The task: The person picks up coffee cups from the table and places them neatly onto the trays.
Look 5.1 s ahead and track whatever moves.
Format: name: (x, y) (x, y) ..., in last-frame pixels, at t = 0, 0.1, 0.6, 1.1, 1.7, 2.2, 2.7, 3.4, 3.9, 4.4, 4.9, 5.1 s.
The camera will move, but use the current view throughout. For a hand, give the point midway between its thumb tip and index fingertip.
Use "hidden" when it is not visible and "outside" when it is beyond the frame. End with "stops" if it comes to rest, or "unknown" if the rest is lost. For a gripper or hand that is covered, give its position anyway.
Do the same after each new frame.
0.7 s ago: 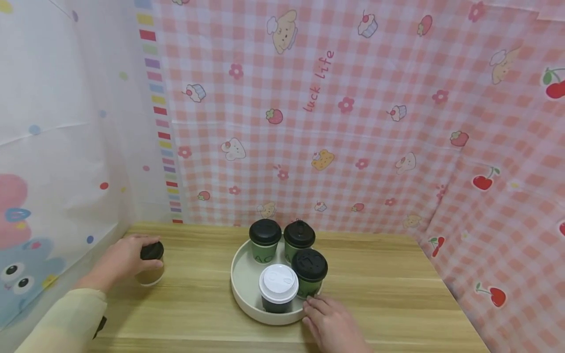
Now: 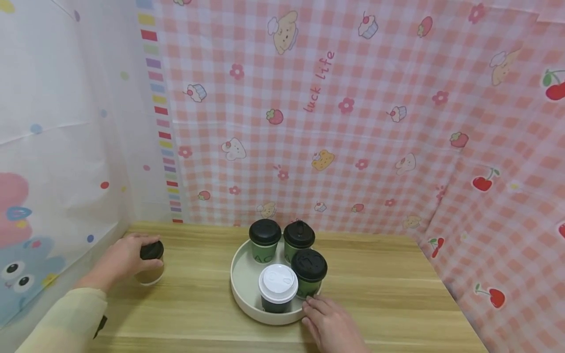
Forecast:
brown coffee cup with black lid: (150, 263) (150, 263) (149, 261) (157, 255) (167, 249) (184, 244) (200, 243) (216, 244) (228, 247) (239, 250) (244, 254) (245, 256)
left hand: (165, 247) (165, 247) (165, 245) (167, 242) (180, 237) (196, 234) (211, 234) (227, 236) (238, 239) (248, 241) (252, 244) (253, 246)

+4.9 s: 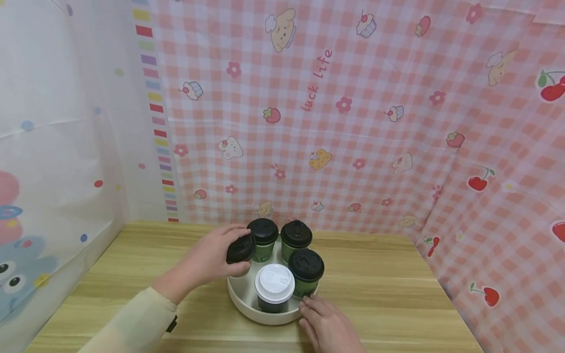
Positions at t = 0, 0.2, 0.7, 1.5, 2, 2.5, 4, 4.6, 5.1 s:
brown coffee cup with black lid: (241, 254) (242, 256) (245, 259) (247, 264) (248, 267) (249, 270) (247, 270) stops
left hand: (249, 244) (250, 246) (253, 249) (255, 254) (255, 256) (256, 258) (251, 258) (219, 268) (206, 298)

